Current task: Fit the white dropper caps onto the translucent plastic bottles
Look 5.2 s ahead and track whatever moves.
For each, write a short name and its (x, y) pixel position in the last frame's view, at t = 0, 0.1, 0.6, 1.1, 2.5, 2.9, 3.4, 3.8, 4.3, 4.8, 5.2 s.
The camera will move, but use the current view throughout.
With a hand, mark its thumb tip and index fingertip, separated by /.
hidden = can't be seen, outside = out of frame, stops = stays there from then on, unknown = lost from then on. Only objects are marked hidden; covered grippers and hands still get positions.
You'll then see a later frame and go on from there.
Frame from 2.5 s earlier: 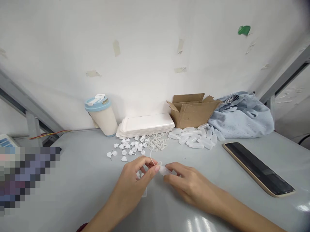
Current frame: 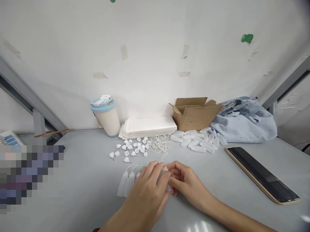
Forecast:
translucent bottle with white cap: (167, 180) (165, 184) (155, 186) (154, 184) (153, 186) stops
translucent plastic bottle: hidden hidden hidden hidden hidden hidden hidden hidden (183, 146) (172, 160) (169, 167)
white dropper cap: hidden hidden hidden hidden hidden hidden hidden hidden (149, 145) (157, 155) (161, 161)
left hand: (164, 186)/(171, 178) (160, 191)/(168, 181) (148, 196)/(159, 186) (147, 196)/(154, 180) (156, 201)/(160, 182) (152, 195)/(158, 183) (162, 161)/(163, 160) (171, 156)/(169, 158) (150, 146)/(153, 139) (152, 159)/(160, 158) (156, 165)/(161, 163)
right hand: (164, 177)/(165, 174) (163, 176)/(161, 179) (164, 180)/(157, 174) (163, 190)/(155, 175) (162, 189)/(156, 178) (163, 186)/(158, 177) (186, 146)/(179, 143) (188, 145)/(179, 144) (188, 150)/(177, 147) (178, 165)/(180, 162) (174, 172)/(174, 168)

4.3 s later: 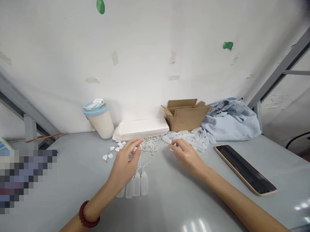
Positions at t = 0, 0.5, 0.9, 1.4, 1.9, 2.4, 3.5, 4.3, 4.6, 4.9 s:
translucent plastic bottle: (173, 146) (159, 158) (156, 165) (158, 168) (159, 166) (159, 164) (155, 167) (155, 168) (154, 177) (153, 182)
white dropper cap: (140, 146) (147, 155) (149, 160) (156, 158) (158, 156) (159, 154) (154, 157) (154, 158) (153, 166) hidden
left hand: (141, 147)/(145, 140) (142, 159)/(150, 158) (145, 165)/(150, 162) (148, 176)/(158, 165) (154, 180)/(162, 165) (152, 173)/(156, 157) (157, 174)/(158, 161) (156, 173)/(158, 158) (155, 178)/(158, 170) (150, 185)/(155, 177)
right hand: (178, 149)/(168, 147) (166, 163)/(169, 161) (161, 171)/(163, 167) (161, 176)/(159, 167) (163, 171)/(158, 156) (163, 166)/(158, 155) (161, 171)/(154, 156) (159, 175)/(155, 160) (154, 177)/(153, 174) (157, 180)/(152, 175)

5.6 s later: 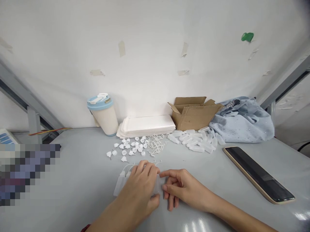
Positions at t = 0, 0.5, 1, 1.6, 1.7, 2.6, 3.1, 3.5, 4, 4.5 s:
translucent plastic bottle: hidden hidden hidden hidden hidden (178, 160) (168, 168) stops
white dropper cap: hidden hidden hidden hidden hidden (159, 161) (167, 162) (167, 160) stops
left hand: (151, 192)/(159, 182) (151, 194)/(159, 181) (150, 163)/(157, 157) (144, 163)/(151, 153) (142, 161)/(149, 148) (155, 169)/(162, 160) (162, 184)/(168, 159) (163, 185)/(170, 158) (165, 185)/(172, 159) (163, 181)/(171, 163)
right hand: (162, 187)/(155, 179) (161, 187)/(155, 179) (179, 148)/(176, 138) (176, 150)/(172, 146) (177, 151)/(172, 148) (179, 160)/(178, 161) (166, 173)/(173, 177) (166, 175)/(174, 181) (169, 167)/(176, 178) (171, 167)/(165, 155)

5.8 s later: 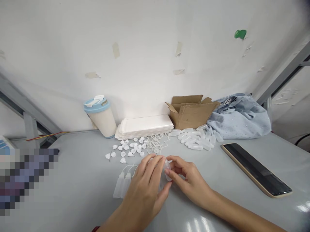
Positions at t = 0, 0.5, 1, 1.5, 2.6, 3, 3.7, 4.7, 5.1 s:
translucent plastic bottle: (168, 172) (167, 179) (164, 182) stops
translucent plastic bottle: hidden hidden hidden hidden (191, 144) (190, 146) (173, 170) (175, 187) (178, 185)
white dropper cap: (166, 162) (164, 169) (162, 171) (162, 171) hidden hidden hidden hidden hidden
white dropper cap: hidden hidden hidden hidden hidden (143, 143) (166, 160) (174, 169) (174, 169)
left hand: (166, 178)/(169, 160) (162, 183)/(168, 169) (159, 186)/(166, 175) (158, 188)/(165, 174) (150, 156)/(159, 152) (141, 158)/(144, 143) (159, 183)/(170, 160) (177, 194)/(179, 166) (170, 191)/(174, 167)
right hand: (167, 169)/(163, 162) (166, 168)/(163, 175) (167, 174)/(160, 174) (167, 175)/(162, 175) (200, 147)/(189, 143) (194, 150)/(186, 146) (167, 177)/(162, 173) (168, 178)/(170, 169) (167, 179)/(174, 157)

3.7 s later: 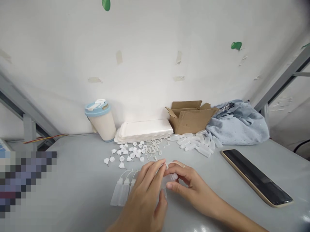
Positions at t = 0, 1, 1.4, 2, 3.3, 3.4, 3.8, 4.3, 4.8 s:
translucent plastic bottle: (173, 177) (175, 195) (178, 192) (179, 192) (173, 183) (173, 182) (172, 183) (169, 185) (167, 185)
white dropper cap: (166, 166) (174, 175) (174, 175) (177, 175) (171, 170) (171, 170) (169, 171) (168, 173) (166, 174)
left hand: (158, 190)/(170, 166) (177, 202)/(179, 172) (170, 199)/(174, 173) (169, 198)/(178, 176) (167, 188)/(173, 169) (167, 188)/(172, 169) (166, 189)/(171, 172) (164, 191)/(171, 174) (162, 193)/(168, 173)
right hand: (167, 184)/(161, 180) (167, 185)/(170, 175) (167, 186)/(174, 162) (168, 187)/(177, 174) (168, 176)/(174, 172) (168, 174)/(173, 171) (170, 169)/(166, 175) (174, 173)/(169, 177) (173, 177)/(167, 178)

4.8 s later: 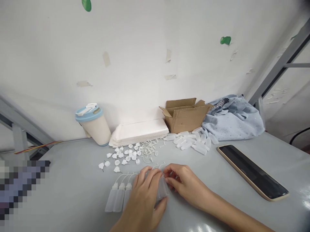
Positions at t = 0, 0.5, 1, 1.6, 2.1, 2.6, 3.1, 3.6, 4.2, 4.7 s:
translucent bottle with white cap: (111, 198) (111, 198) (115, 199) (119, 199) hidden hidden hidden (111, 198) (112, 198) hidden
translucent bottle with white cap: (119, 198) (119, 198) (123, 198) (127, 198) (126, 199) (126, 196) (126, 195) (120, 194) (120, 194) (126, 194)
translucent bottle with white cap: (127, 195) (127, 195) (127, 195) (133, 198) (132, 198) (132, 194) (132, 194) (126, 195) (126, 195) (132, 193)
translucent bottle with white cap: (133, 188) (133, 188) (133, 188) (139, 198) (138, 198) (138, 194) (138, 194) (132, 194) (132, 195) (139, 194)
translucent plastic bottle: hidden hidden (149, 191) (149, 193) (149, 193) (148, 192) (148, 190) (143, 190) (142, 191) (148, 189)
translucent plastic bottle: (159, 191) (159, 191) (159, 191) (156, 191) (155, 192) (155, 191) (155, 190) (149, 190) (148, 190) (154, 193)
translucent plastic bottle: (163, 187) (163, 188) (163, 188) (163, 189) (162, 192) (161, 190) (159, 188) (157, 186) (157, 186) hidden
white dropper cap: hidden hidden (148, 182) (149, 181) (148, 181) (148, 180) (148, 178) (142, 178) (142, 179) hidden
white dropper cap: hidden hidden (155, 179) (155, 178) (154, 179) (154, 178) (154, 177) (149, 177) (148, 177) hidden
white dropper cap: (162, 175) (162, 176) (161, 178) (160, 178) hidden hidden hidden (155, 176) (154, 176) hidden
left hand: (159, 195)/(164, 174) (158, 195)/(165, 176) (152, 205)/(147, 163) (134, 208)/(126, 169) (139, 208)/(132, 172) (139, 204)/(132, 171) (140, 202)/(133, 170) (125, 203)/(119, 172) (130, 207)/(125, 171) (139, 203)/(133, 169)
right hand: (169, 178)/(163, 179) (169, 180)/(164, 182) (160, 185)/(160, 169) (152, 222)/(152, 172) (146, 223)/(147, 176) (144, 213)/(147, 175) (144, 212)/(146, 174) (149, 214)/(149, 172) (147, 213)/(148, 172) (140, 218)/(143, 179)

